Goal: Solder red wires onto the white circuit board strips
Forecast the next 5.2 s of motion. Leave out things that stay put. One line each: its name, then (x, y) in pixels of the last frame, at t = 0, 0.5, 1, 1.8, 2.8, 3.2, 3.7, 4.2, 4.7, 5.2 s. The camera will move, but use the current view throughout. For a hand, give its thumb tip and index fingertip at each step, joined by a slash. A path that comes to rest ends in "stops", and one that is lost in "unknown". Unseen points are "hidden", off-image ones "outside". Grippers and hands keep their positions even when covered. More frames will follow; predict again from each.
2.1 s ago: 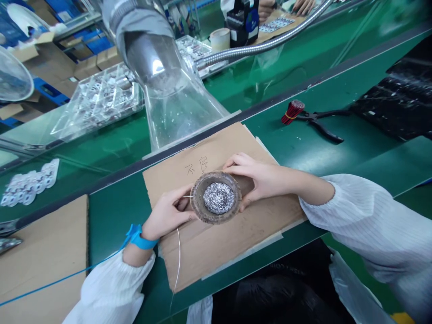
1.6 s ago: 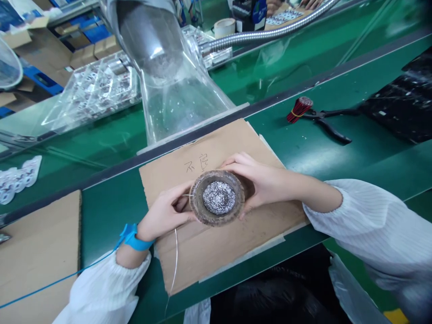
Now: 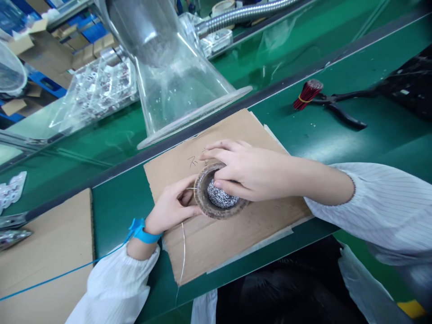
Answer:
right hand: (216, 184)/(221, 187) (216, 185)/(215, 188) (224, 191)/(226, 192) (217, 203)/(223, 197) (216, 205)/(224, 199) (215, 206)/(224, 199) (214, 207)/(225, 199) (213, 209)/(220, 198) stops

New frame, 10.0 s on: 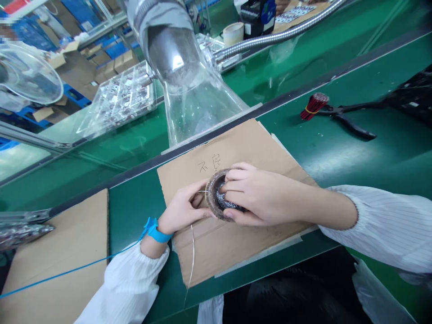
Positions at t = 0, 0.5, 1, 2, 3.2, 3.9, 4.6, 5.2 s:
right hand: (221, 214)/(232, 208) (221, 213)/(230, 208) (223, 211)/(229, 206) (222, 211)/(229, 207) (224, 209)/(227, 206) (222, 209)/(230, 208) (223, 210)/(229, 208) (230, 211)/(230, 204)

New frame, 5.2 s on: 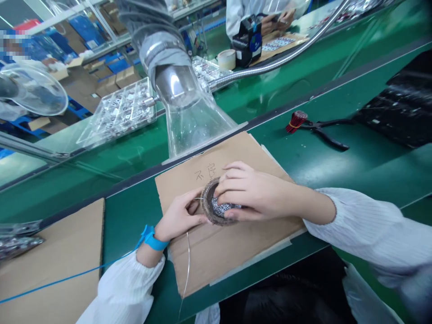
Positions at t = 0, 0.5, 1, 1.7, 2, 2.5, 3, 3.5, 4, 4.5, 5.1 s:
black-handled pliers: (323, 130) (323, 130) (334, 146) (266, 196) (248, 202) (243, 204) (244, 204) (247, 202) (246, 203) (238, 202) (237, 202)
left hand: (215, 218)/(211, 189) (213, 217)/(210, 190) (215, 217)/(212, 189) (216, 217)/(211, 188) (216, 217)/(211, 188) (215, 218)/(210, 188) (215, 218)/(210, 189) (216, 220)/(211, 190) (214, 222)/(210, 187) (212, 204)/(212, 184) (212, 205)/(213, 184)
right hand: (222, 215)/(222, 210) (309, 148)/(333, 121) (331, 153)/(344, 141) (277, 202)/(281, 164) (258, 217)/(258, 181) (252, 220)/(250, 184) (253, 220)/(253, 185) (254, 214)/(257, 189) (256, 214)/(253, 194) (247, 206)/(246, 194) (240, 209)/(246, 196)

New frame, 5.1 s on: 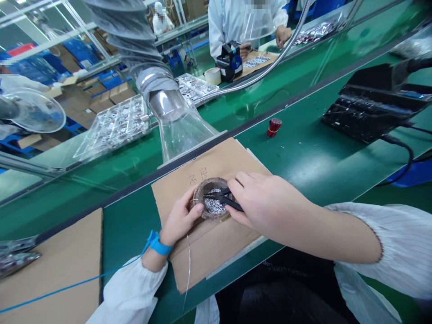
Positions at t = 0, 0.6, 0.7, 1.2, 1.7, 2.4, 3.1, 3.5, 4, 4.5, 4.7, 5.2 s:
black-handled pliers: (225, 196) (226, 196) (225, 196) (233, 191) (227, 196) (226, 196) (227, 195) (227, 196) (237, 191) (230, 193) (229, 193) (244, 180)
right hand: (229, 204)/(234, 192) (228, 204)/(238, 195) (227, 204)/(237, 195) (237, 199)/(243, 189) (230, 202)/(236, 192) (230, 201)/(234, 190) (228, 201)/(231, 188) (229, 203)/(231, 188) (241, 197)/(243, 186) (230, 199)/(235, 186) (229, 200)/(233, 187) (250, 186)/(249, 174)

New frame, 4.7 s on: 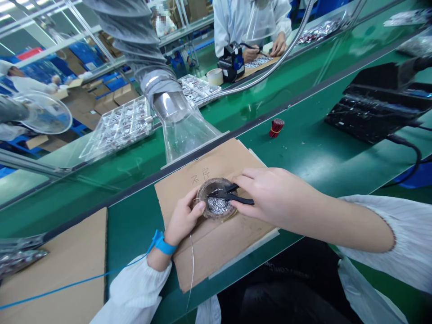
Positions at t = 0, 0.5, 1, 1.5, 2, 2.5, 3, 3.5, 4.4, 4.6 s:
black-handled pliers: (231, 193) (247, 180) (304, 150) (295, 160) (251, 189) (227, 196) (227, 193) (228, 194) (244, 192) (269, 184)
right hand: (231, 200)/(236, 187) (252, 186)/(251, 174) (300, 157)/(307, 145) (293, 166)/(300, 155) (259, 197)/(251, 184) (234, 199)/(237, 190) (232, 196)/(238, 189) (232, 200)/(235, 189) (250, 197)/(249, 189) (274, 192)/(268, 181)

